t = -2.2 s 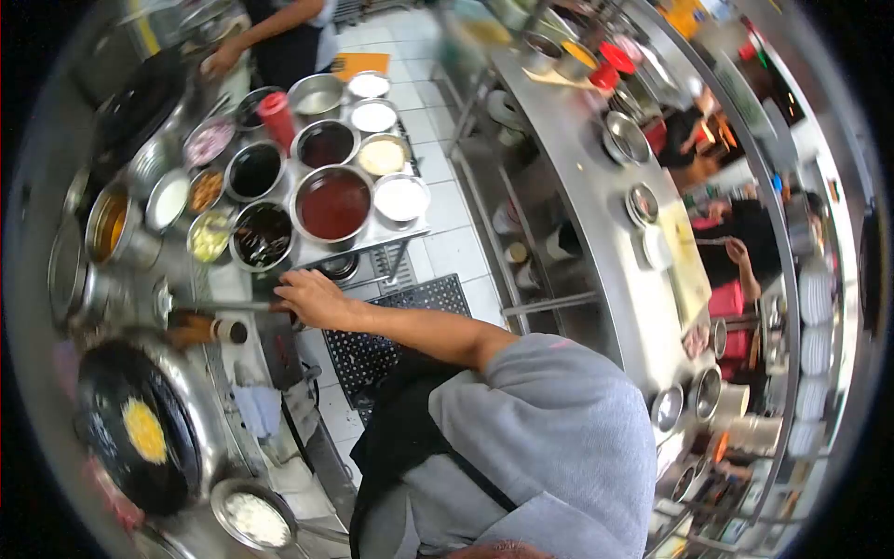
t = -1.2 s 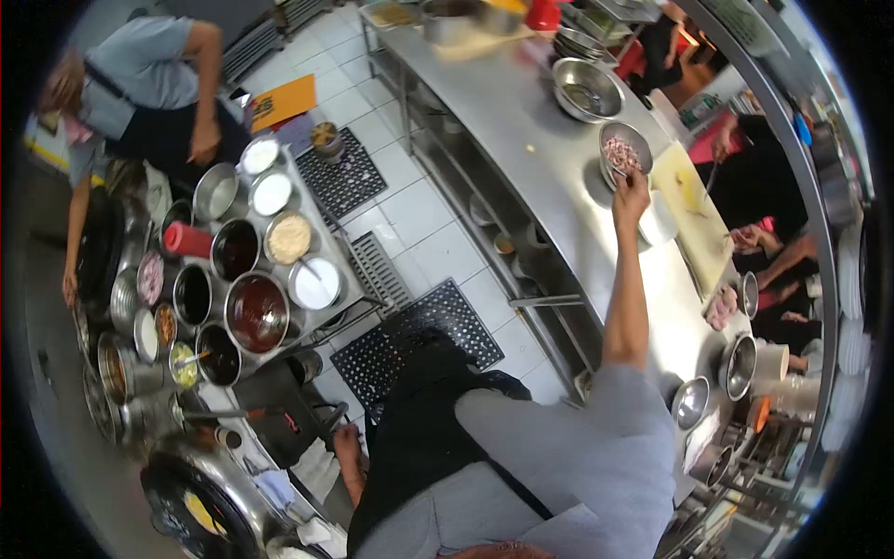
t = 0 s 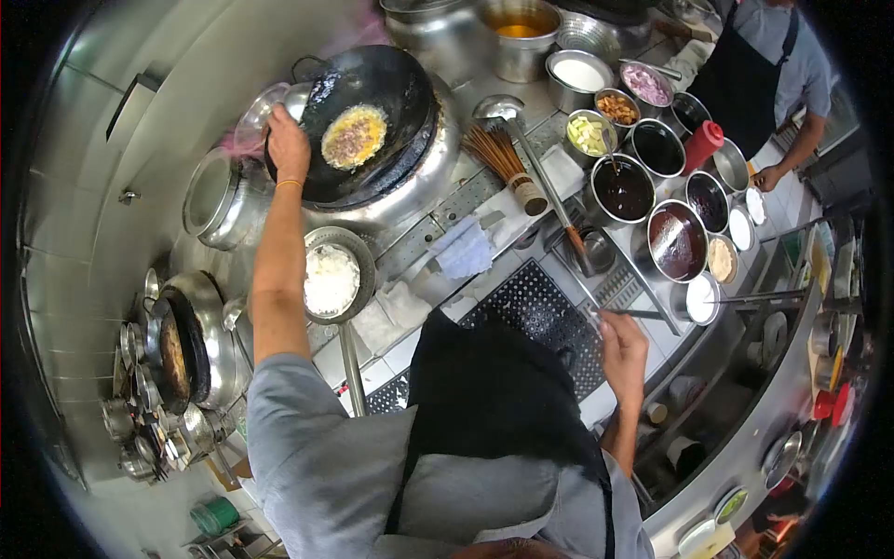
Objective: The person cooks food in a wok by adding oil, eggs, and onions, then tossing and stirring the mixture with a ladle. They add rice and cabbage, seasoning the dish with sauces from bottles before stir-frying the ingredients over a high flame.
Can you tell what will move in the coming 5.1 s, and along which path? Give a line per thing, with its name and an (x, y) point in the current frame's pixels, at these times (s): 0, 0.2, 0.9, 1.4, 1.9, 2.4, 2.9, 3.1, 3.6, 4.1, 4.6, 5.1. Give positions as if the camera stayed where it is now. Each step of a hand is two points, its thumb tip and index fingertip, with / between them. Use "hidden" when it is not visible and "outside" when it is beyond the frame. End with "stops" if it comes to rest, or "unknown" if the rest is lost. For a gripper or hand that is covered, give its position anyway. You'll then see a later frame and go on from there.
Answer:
long steel ladle with wooden grip: (538, 175) (538, 175) (538, 175) (538, 175) (529, 145) (367, 124) (381, 135) (392, 120) (386, 140) (408, 128) (398, 99) (398, 119)
small steel meat bowl: (277, 116) (307, 140) (717, 415) (765, 437) stops
left hand: (291, 125)/(282, 110) (297, 146)/(291, 133) (658, 387)/(663, 366) (609, 373)/(603, 353) (517, 313)/(516, 298) (386, 172)/(375, 170) (395, 170)/(396, 188) (398, 172)/(398, 193) (397, 165)/(398, 181) (399, 163)/(397, 182) (394, 169)/(393, 186) (388, 162)/(387, 179)
right hand: (604, 325)/(603, 315) (608, 342)/(607, 332) (691, 425)/(692, 421) (725, 366)/(722, 360) (556, 211)/(564, 185) (432, 145)/(419, 126) (459, 137)/(443, 118) (471, 140)/(458, 123) (464, 157)/(446, 139) (478, 143)/(467, 127) (483, 140)/(471, 113) (459, 155)/(447, 134)

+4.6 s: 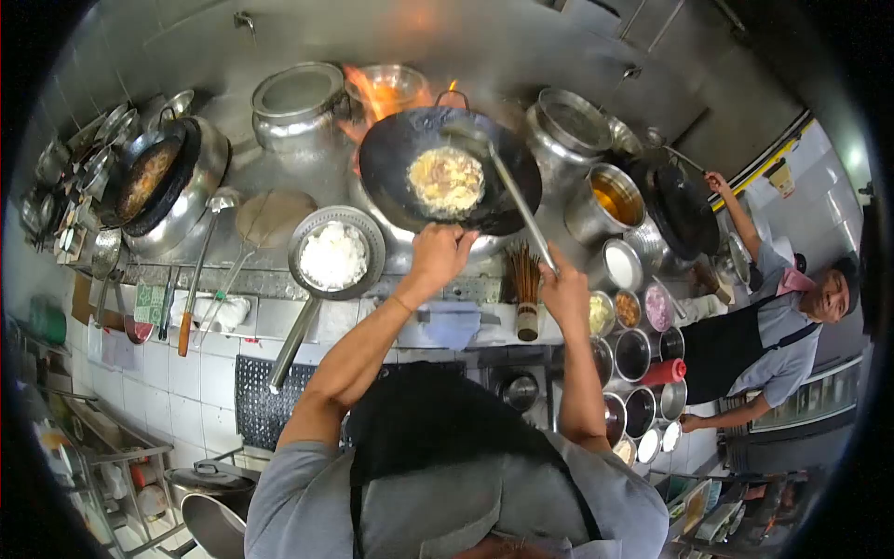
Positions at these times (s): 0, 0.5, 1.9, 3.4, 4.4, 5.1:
long steel ladle with wooden grip: (510, 186) (493, 197) (562, 287) (551, 300) stops
left hand: (473, 233)/(459, 242) (469, 223)/(454, 231) (460, 215)/(445, 211) (480, 235)/(468, 238) (368, 244)/(368, 233) (291, 280)/(292, 284)
right hand: (546, 269)/(553, 245) (520, 264)/(524, 243) (534, 348)/(559, 327) (477, 332)/(471, 333) (457, 360)/(456, 353) (473, 392)/(476, 388)

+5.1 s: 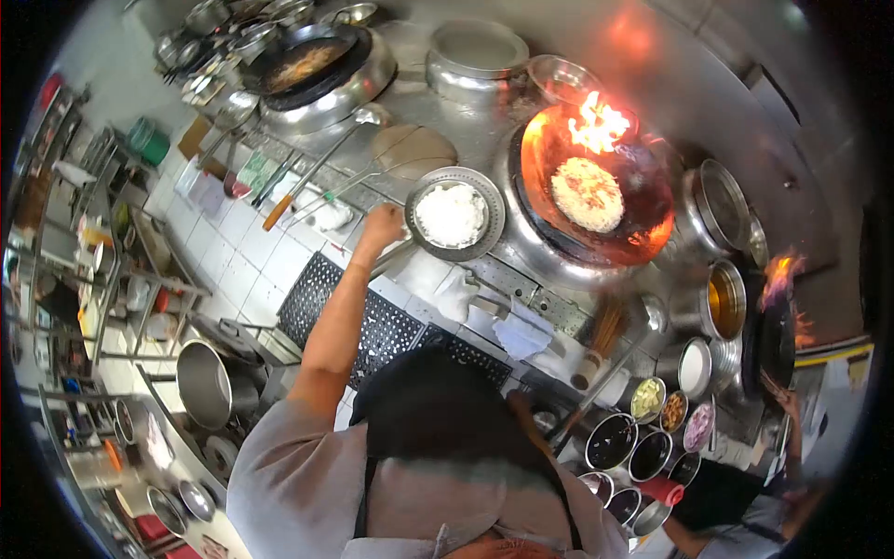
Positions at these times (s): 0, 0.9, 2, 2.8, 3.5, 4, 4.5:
small steel rice bowl: (451, 215) (563, 125) (614, 166) (598, 189) (507, 361) (505, 388) (466, 362)
small steel cabbage bowl: outside outside outside outside outside outside (576, 554)
left hand: (403, 215)/(402, 219) (541, 126)/(544, 123) (604, 144)/(606, 143) (599, 180)/(597, 179) (483, 371)/(478, 371) (477, 390)/(475, 390) (434, 354)/(434, 357)
right hand: (502, 400)/(507, 399) (494, 436)/(495, 439) (473, 449)/(470, 448) (428, 465)/(429, 466) outside outside outside

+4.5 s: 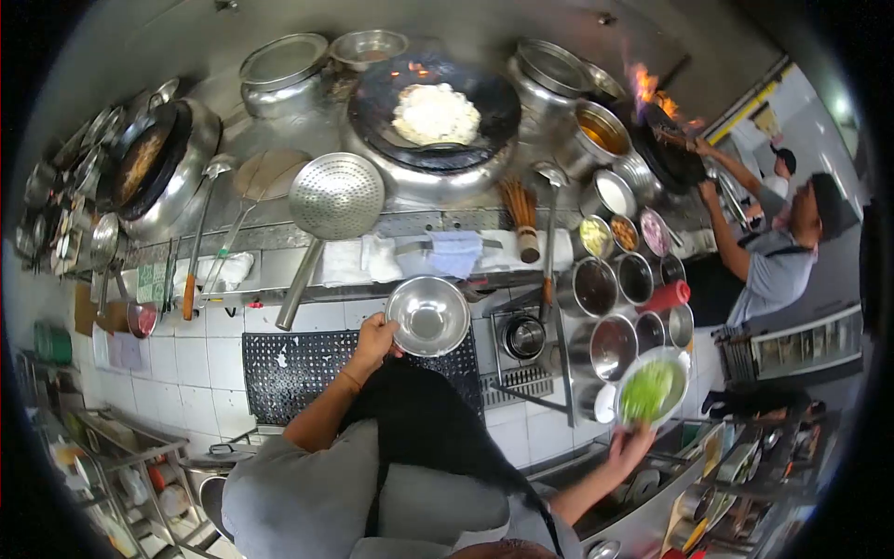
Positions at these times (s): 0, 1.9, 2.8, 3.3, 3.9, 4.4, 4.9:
long steel ladle with wooden grip: (550, 231) hidden (556, 145) (494, 97) (502, 150) (501, 139) (468, 124)
small steel cabbage bowl: (651, 389) outside hidden hidden hidden hidden hidden
left hand: (396, 322)/(398, 326) (458, 421)/(455, 418) (365, 331)/(365, 329) (325, 329)/(326, 326) (357, 407)/(355, 406) (324, 428)/(325, 425) (279, 427)/(280, 427)
right hand: (635, 421)/(648, 411) (610, 539)/(604, 537) (550, 192)/(555, 187) (561, 142)/(548, 113) (523, 226)/(532, 204) (521, 221)/(529, 194) (474, 168)/(478, 171)

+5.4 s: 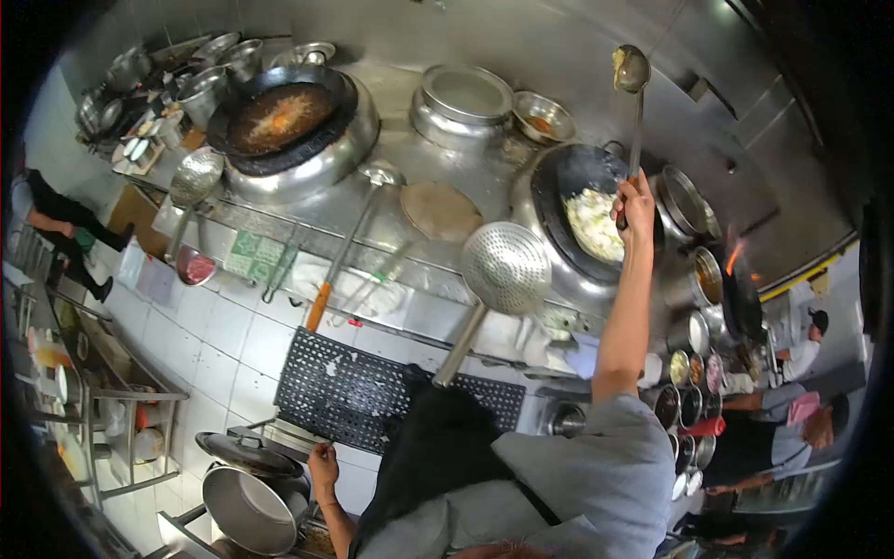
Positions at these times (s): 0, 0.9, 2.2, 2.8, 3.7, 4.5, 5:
long steel ladle with wooden grip: (637, 129) (485, 109) (673, 311) (639, 346) hidden hidden hidden
mesh skimmer with green-banded handle: (434, 218) (434, 218) (434, 218) (434, 218) (448, 208) (298, 103) (273, 115)
perforated steel strainer scoop: (196, 179) (196, 179) (196, 179) (196, 179) (196, 179) (194, 178) (157, 152)
fried chicken piece: (281, 120) (281, 120) (281, 120) (281, 120) (281, 120) (281, 120) (253, 123)
left hand: (330, 448)/(329, 448) (292, 406)/(291, 407) (300, 415)/(300, 405) (301, 445)/(295, 438) (238, 384)/(242, 386) (192, 231)/(196, 233) (160, 226)/(161, 228)
right hand: (622, 183)/(628, 168) (521, 118)/(526, 125) (625, 390)/(642, 380) (627, 378)/(642, 369) (426, 269)/(451, 249) (267, 164)/(268, 159) (261, 169)/(262, 163)

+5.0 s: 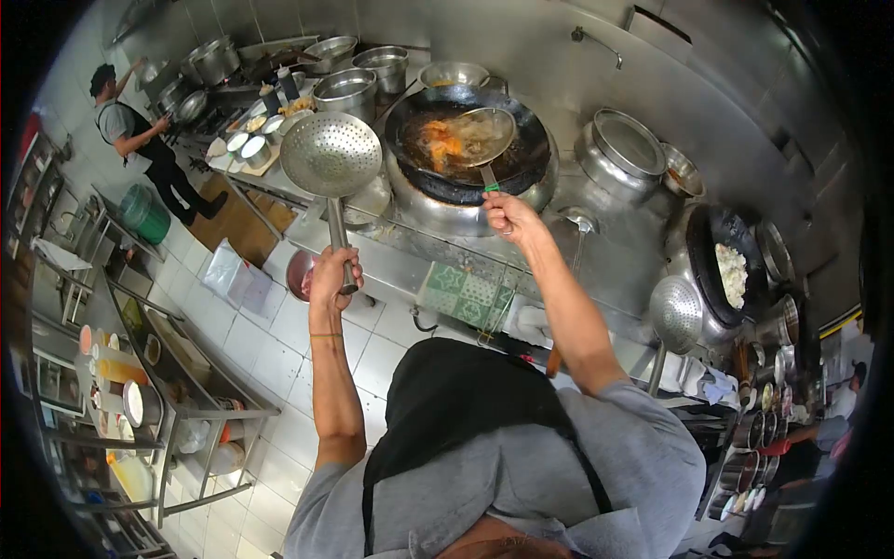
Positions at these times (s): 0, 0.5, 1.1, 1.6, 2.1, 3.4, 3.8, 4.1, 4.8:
mesh skimmer with green-banded handle: (479, 141) (463, 143) (460, 72) (536, 102) (452, 126) (484, 141) (460, 145) (564, 83) (685, 169)
perforated steel strainer scoop: (331, 155) (341, 136) (388, 110) (331, 173) (360, 193) stops
fried chicken piece: (441, 143) (423, 137) (400, 114) (340, 180) (369, 202) stops
left hand: (353, 251)/(350, 252) (361, 226)/(355, 227) (396, 174)/(394, 179) (349, 233)/(348, 238) (337, 259)/(355, 260) (522, 361)/(516, 357) (462, 383)/(457, 375) (383, 409)/(390, 416) (421, 446)/(416, 449)
right hand: (489, 203)/(488, 196) (489, 196)/(478, 189) (496, 170)/(489, 157) (555, 173)/(551, 177) (496, 175)/(492, 177) (552, 201)/(542, 203) (539, 218)/(522, 215) (610, 184)/(599, 178) (676, 222)/(679, 219)

